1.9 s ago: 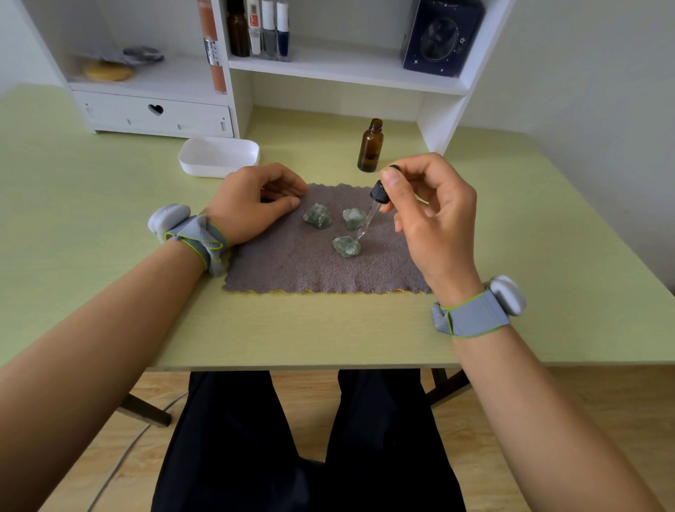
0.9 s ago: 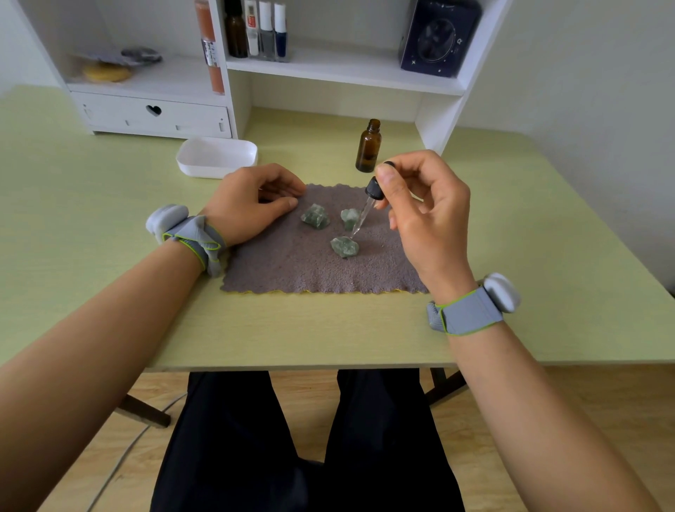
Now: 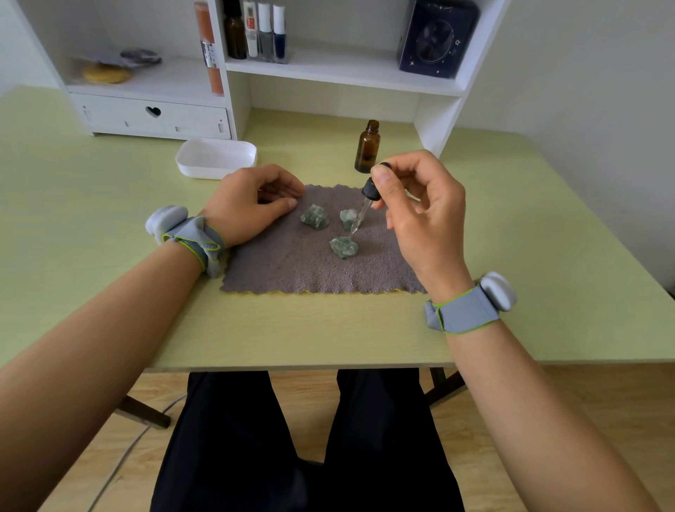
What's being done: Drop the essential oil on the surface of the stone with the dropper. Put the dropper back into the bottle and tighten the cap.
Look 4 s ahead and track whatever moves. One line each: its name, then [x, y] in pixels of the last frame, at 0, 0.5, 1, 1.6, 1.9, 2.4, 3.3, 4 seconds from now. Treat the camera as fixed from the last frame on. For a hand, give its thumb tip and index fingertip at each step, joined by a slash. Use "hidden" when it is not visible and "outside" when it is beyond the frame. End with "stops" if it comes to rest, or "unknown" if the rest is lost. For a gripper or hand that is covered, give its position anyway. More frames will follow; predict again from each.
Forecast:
glass dropper with black cap: [371, 190] [372, 193] [387, 181] [393, 161] [419, 120] [415, 94] [383, 94] [372, 122]
right hand: [381, 170]/[381, 177] [381, 172]/[382, 180] [400, 163]/[396, 171] [399, 153]/[397, 159] [428, 118]/[424, 121] [428, 83]/[423, 90] [393, 80]/[392, 85] [380, 110]/[379, 113]

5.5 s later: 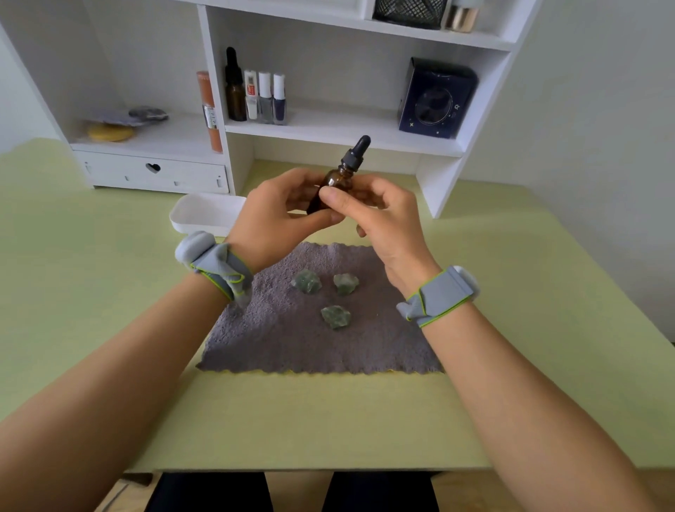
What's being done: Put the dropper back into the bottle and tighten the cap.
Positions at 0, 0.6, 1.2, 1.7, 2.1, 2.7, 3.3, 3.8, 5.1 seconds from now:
glass dropper with black cap: [352, 159] [341, 185] [339, 182] [348, 180] [348, 176] [347, 177] [351, 173] [349, 179] [344, 173]
amber essential oil bottle: [332, 187] [313, 206] [311, 209] [321, 212] [320, 213] [316, 213] [325, 206] stops
left hand: [343, 214]/[334, 180] [325, 225]/[305, 197] [322, 228]/[312, 203] [315, 212]/[331, 215] [311, 202]/[346, 227] [309, 197]/[344, 228] [317, 199]/[343, 214] [315, 201]/[340, 215] [314, 203]/[333, 211]
right hand: [327, 190]/[336, 187] [340, 177]/[349, 186] [344, 194]/[334, 174] [352, 193]/[338, 171] [353, 189]/[338, 166] [354, 192]/[338, 169] [361, 162]/[356, 167] [361, 164]/[348, 160] [349, 169]/[339, 174]

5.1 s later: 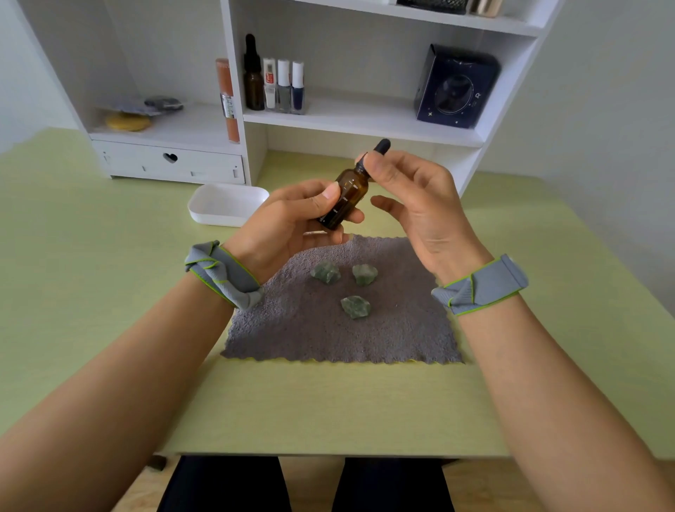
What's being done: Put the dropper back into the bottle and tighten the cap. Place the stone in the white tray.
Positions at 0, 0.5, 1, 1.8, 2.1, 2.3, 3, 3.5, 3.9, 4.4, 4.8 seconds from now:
glass dropper with black cap: [367, 163] [365, 164] [365, 164] [352, 163] [350, 168] [350, 168] [465, 87] [467, 75] [476, 76] stops
amber essential oil bottle: [344, 197] [343, 197] [346, 194] [332, 188] [333, 194] [335, 193] [450, 112] [454, 106] [465, 107] stops
left hand: [336, 193]/[354, 201] [336, 192]/[355, 200] [342, 203]/[351, 196] [343, 204]/[330, 188] [350, 214]/[325, 182] [353, 215]/[324, 178] [339, 201]/[322, 176] [334, 201]/[319, 176] [335, 206]/[322, 182] [327, 205]/[317, 183] [237, 177]/[235, 161]
right hand: [373, 158]/[361, 164] [369, 166]/[364, 167] [369, 163]/[358, 162] [329, 194]/[341, 185] [328, 195]/[339, 188] [331, 195]/[339, 186] [440, 110]/[463, 95] [440, 115]/[464, 110] [452, 122]/[461, 138] [466, 120]/[479, 124] [404, 168]/[404, 173]

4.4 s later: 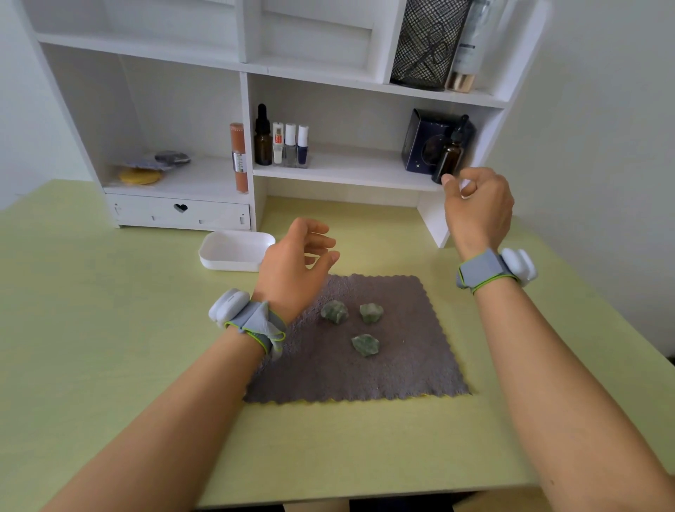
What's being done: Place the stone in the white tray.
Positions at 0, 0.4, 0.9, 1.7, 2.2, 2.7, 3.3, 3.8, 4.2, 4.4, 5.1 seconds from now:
white tray: [237, 250] [237, 250] [237, 251] [332, 248] [357, 275] stops
pale green stone: [371, 312] [371, 312] [371, 312] [371, 312] [371, 312] [371, 312] [371, 312] [370, 312] [381, 287] [381, 269] [372, 270]
left hand: [336, 250]/[325, 230] [250, 227]/[248, 212] [208, 237]/[197, 237] [289, 239]/[298, 226] [327, 269]/[324, 261] [332, 278]/[323, 250] [339, 292]/[334, 249] [341, 291]/[336, 253] stops
right hand: [451, 173]/[462, 176] [400, 215]/[401, 219] [374, 237]/[377, 244] [367, 237]/[363, 255] [392, 259]/[398, 287] [391, 295]/[390, 285] [376, 322]/[379, 307] [375, 319]/[378, 308] [385, 292]/[389, 284] [384, 273]/[389, 266] [374, 272]/[377, 263]

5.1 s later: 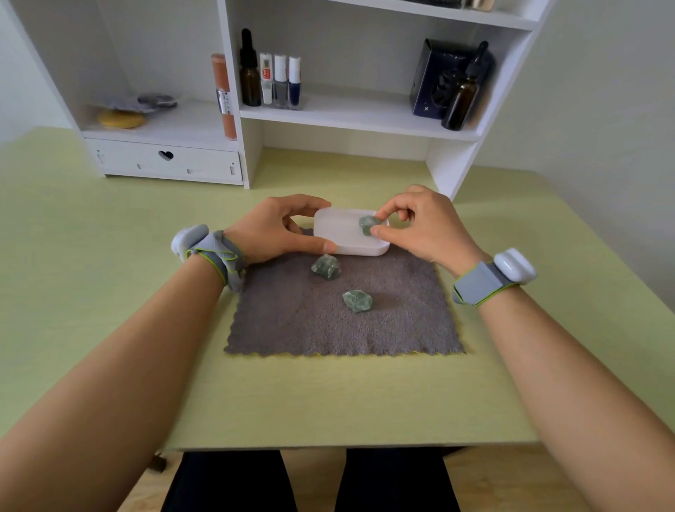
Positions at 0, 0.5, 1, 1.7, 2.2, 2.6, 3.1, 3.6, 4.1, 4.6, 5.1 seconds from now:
green stone: [358, 301] [358, 301] [358, 301] [358, 301] [357, 299] [355, 296] [362, 228] [330, 226] stops
right hand: [372, 227]/[375, 217] [370, 227]/[375, 211] [367, 227]/[379, 206] [367, 301]/[359, 278] [365, 313]/[359, 290] [364, 311]/[360, 290] [364, 238]/[366, 225] [329, 231]/[331, 218] [330, 229]/[332, 214] [341, 230]/[347, 230] [326, 278]/[346, 263]

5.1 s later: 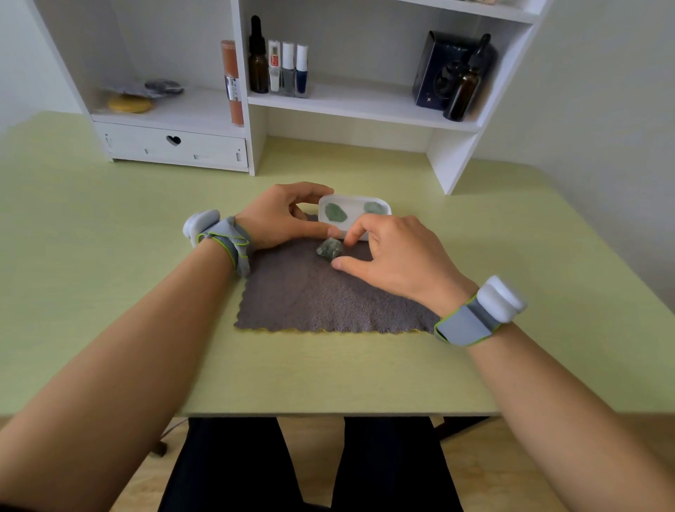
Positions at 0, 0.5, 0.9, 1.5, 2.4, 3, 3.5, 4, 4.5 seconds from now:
pale green stone: [373, 209] [373, 209] [373, 209] [373, 209] [373, 209] [373, 209] [373, 209] [376, 209] [386, 195]
green stone: [335, 212] [335, 212] [335, 212] [335, 212] [335, 212] [335, 212] [335, 212] [335, 212] [345, 199]
dark green mottled stone: [330, 248] [330, 248] [332, 249] [360, 218] [357, 219] [357, 223] [357, 223] [358, 223] [368, 212]
left hand: [334, 228]/[334, 190] [335, 228]/[333, 191] [335, 228]/[333, 190] [335, 228]/[333, 189] [335, 228]/[333, 190] [336, 228]/[333, 189] [336, 228]/[334, 189] [339, 229]/[335, 189] [350, 215]/[340, 187]
right hand: [331, 260]/[350, 246] [327, 259]/[349, 247] [330, 261]/[349, 248] [367, 229]/[378, 221] [363, 227]/[370, 217] [370, 227]/[368, 219] [398, 194]/[396, 202] [391, 223]/[391, 244] [402, 210]/[396, 231]

